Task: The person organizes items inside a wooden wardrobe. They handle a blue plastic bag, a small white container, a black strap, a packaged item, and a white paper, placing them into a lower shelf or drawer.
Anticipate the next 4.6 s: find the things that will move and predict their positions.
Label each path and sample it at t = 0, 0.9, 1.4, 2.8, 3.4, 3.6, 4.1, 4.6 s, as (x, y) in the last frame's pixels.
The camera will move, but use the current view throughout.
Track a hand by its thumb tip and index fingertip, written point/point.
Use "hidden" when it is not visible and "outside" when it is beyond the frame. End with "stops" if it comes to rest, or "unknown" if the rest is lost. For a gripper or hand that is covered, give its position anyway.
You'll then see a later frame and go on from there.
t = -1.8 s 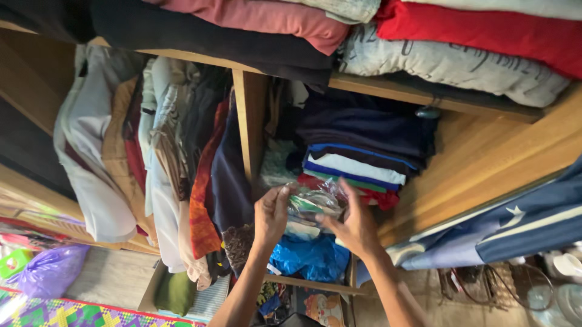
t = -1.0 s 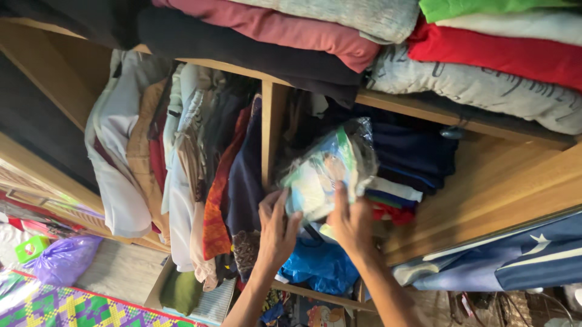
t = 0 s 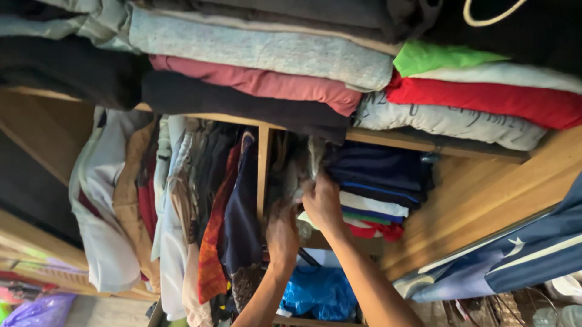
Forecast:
blue plastic bag: (318, 292) (316, 266) (324, 254) (331, 275) (327, 274) (332, 272) (324, 272) (330, 280)
pale yellow wiping cloth: (306, 218) (359, 277) (354, 294) (381, 308) hidden hidden hidden (354, 293)
left hand: (292, 210)/(293, 198) (305, 253)/(298, 235) (300, 259)/(289, 235) (313, 259)/(314, 226) (307, 270)/(316, 243) (318, 279)/(319, 245) (314, 248)/(311, 235) (318, 276)/(320, 247)
right hand: (306, 178)/(309, 160) (327, 257)/(324, 243) (344, 260)/(341, 263) (377, 279)/(366, 258) (359, 265)/(349, 246) (358, 259)/(342, 240) (332, 273)/(354, 244) (346, 264)/(334, 244)

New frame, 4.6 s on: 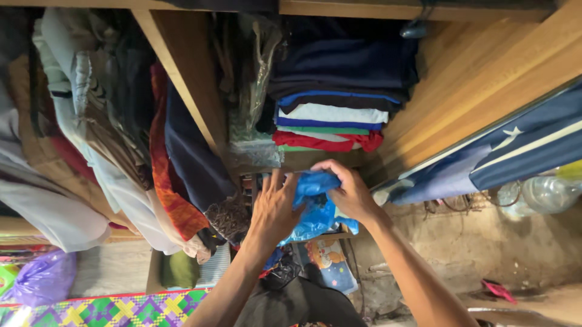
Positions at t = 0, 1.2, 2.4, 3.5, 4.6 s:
pale yellow wiping cloth: (342, 214) (341, 210) hidden (358, 226) (336, 187)
left hand: (301, 205)/(297, 175) (301, 206)/(291, 196) (290, 187)/(279, 174) (311, 188)/(304, 173) (324, 189)/(322, 203)
right hand: (330, 186)/(313, 168) (333, 166)/(326, 170) (313, 201)/(311, 198) (349, 181)/(339, 185) (346, 158)/(334, 177)

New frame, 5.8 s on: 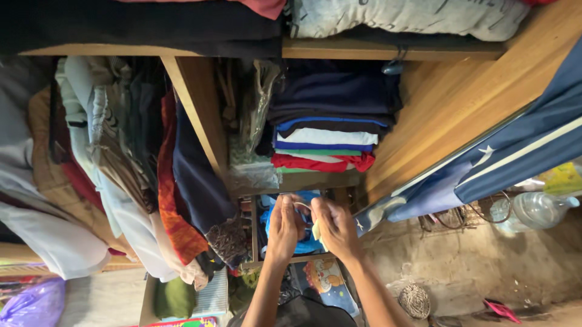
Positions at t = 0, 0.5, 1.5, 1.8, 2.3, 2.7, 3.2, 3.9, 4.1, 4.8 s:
pale yellow wiping cloth: (317, 231) (329, 217) (336, 218) (340, 223) (348, 233) (346, 242) (325, 229) (366, 221) (346, 205) (338, 174)
silver metal bangle: (302, 208) (305, 204) (333, 207) (333, 211) (331, 217) (330, 222) hidden hidden hidden hidden
round medal with blue-white striped ribbon: (311, 224) (311, 224) (308, 209) (307, 206) (299, 215) (299, 207) (289, 217) (347, 206) (331, 198) (322, 199)
left hand: (286, 197)/(301, 206) (281, 196)/(294, 206) (301, 209)/(300, 208) (305, 212)/(303, 206) (295, 164)/(295, 159) (279, 155)/(278, 150) (273, 167)/(276, 171) (287, 187)/(262, 167) (323, 194)/(319, 200) (310, 195)/(311, 195)
right hand: (316, 201)/(315, 222) (330, 190)/(325, 206) (330, 212)/(333, 203) (322, 221)/(325, 197) (336, 215)/(337, 203) (335, 214)/(327, 214) (320, 211)/(323, 204) (353, 195)/(345, 192) (340, 180)/(334, 173) (342, 159)/(346, 142)

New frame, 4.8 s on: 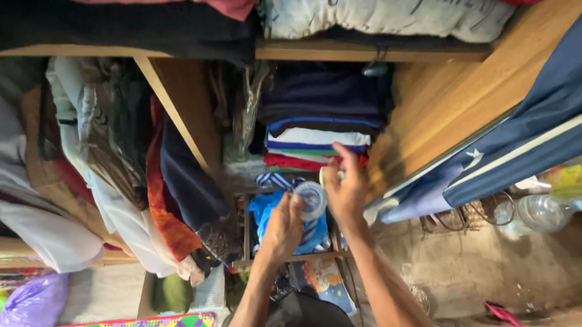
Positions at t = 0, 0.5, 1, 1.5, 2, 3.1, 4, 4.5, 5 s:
pale yellow wiping cloth: (325, 176) (313, 184) (350, 192) (367, 194) (304, 205) (324, 236) (327, 233) (329, 230) (315, 200)
round medal with blue-white striped ribbon: (308, 201) (306, 192) (333, 196) (354, 187) (299, 183) (312, 210) (287, 224) stops
silver wristwatch: hidden hidden hidden hidden hidden hidden (266, 205) (305, 208) (300, 210)
left hand: (297, 197)/(300, 197) (297, 190)/(298, 196) (296, 201)/(296, 204) (269, 181)/(273, 182) (293, 184)/(291, 204) (277, 229)/(283, 227) (261, 209)/(252, 199) (270, 194)/(274, 195) (297, 212)/(302, 203)
right hand: (329, 161)/(333, 145) (318, 168)/(314, 179) (339, 186)/(336, 178) (371, 180)/(365, 174) (307, 216)/(299, 202) (310, 215)/(303, 210) (292, 228)/(293, 221) (320, 209)/(305, 210) (305, 198)/(304, 206)

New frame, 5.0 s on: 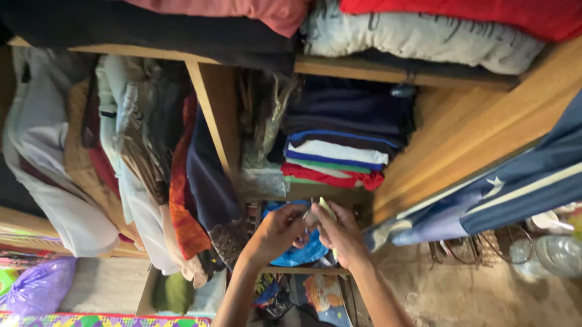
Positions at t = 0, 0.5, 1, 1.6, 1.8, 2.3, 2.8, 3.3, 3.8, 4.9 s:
pale yellow wiping cloth: (326, 211) (318, 194) (313, 195) (302, 202) (284, 213) (316, 211) (323, 213) (320, 215) (314, 222) (306, 202)
silver wristwatch: (309, 218) (292, 203) (301, 205) (298, 213) (293, 212) (281, 211) (293, 218) (305, 217) (301, 212) (296, 212)
left hand: (306, 219)/(312, 211) (286, 207)/(293, 195) (292, 213)/(303, 200) (294, 223)/(296, 208) (287, 218)/(287, 216) (280, 219)/(287, 217) (290, 222)/(290, 190) (299, 233)/(291, 190) (294, 215)/(299, 203) (299, 218)/(298, 215)
right hand: (316, 207)/(314, 215) (324, 192)/(312, 184) (317, 196)/(313, 193) (304, 202)/(297, 202) (289, 217)/(284, 204) (327, 202)/(321, 195) (330, 200)/(321, 192) (314, 204)/(312, 188) (316, 200)/(300, 202) (301, 199)/(302, 194)

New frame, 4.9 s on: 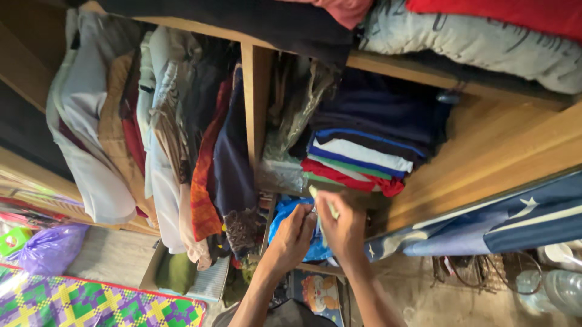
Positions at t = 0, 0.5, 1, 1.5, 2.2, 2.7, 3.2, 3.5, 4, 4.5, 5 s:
blue plastic bag: (298, 231) (298, 231) (298, 231) (298, 231) (298, 231) (298, 231) (298, 231) (298, 231) (299, 212) (296, 196) (307, 213)
pale yellow wiping cloth: (324, 202) (331, 210) (331, 215) (313, 219) (320, 198) (323, 192) (340, 214) (334, 219) (360, 212) (307, 222) hidden
round medal with blue-white striped ribbon: (310, 229) (310, 229) (310, 229) (310, 229) (310, 229) (310, 229) (310, 229) (302, 216) (306, 229) (301, 228) (296, 227)
silver wristwatch: (312, 211) (309, 211) (302, 199) (296, 191) (300, 199) (311, 200) (319, 220) (323, 229) (340, 221) (297, 232) hidden
left hand: (315, 217)/(314, 214) (302, 219)/(302, 214) (297, 206)/(301, 209) (290, 200)/(297, 200) (300, 207)/(304, 208) (314, 206)/(314, 197) (300, 224)/(302, 221) (304, 231)/(308, 225) (310, 257)/(313, 254) (280, 223)/(271, 192) (289, 201)/(290, 193)
right hand: (319, 198)/(321, 194) (345, 193)/(338, 190) (339, 192)/(338, 184) (326, 202)/(327, 196) (331, 210)/(325, 192) (320, 203)/(322, 190) (332, 211)/(334, 207) (328, 218)/(330, 215) (352, 210)/(352, 205) (305, 226)/(303, 220) (309, 252)/(314, 226)

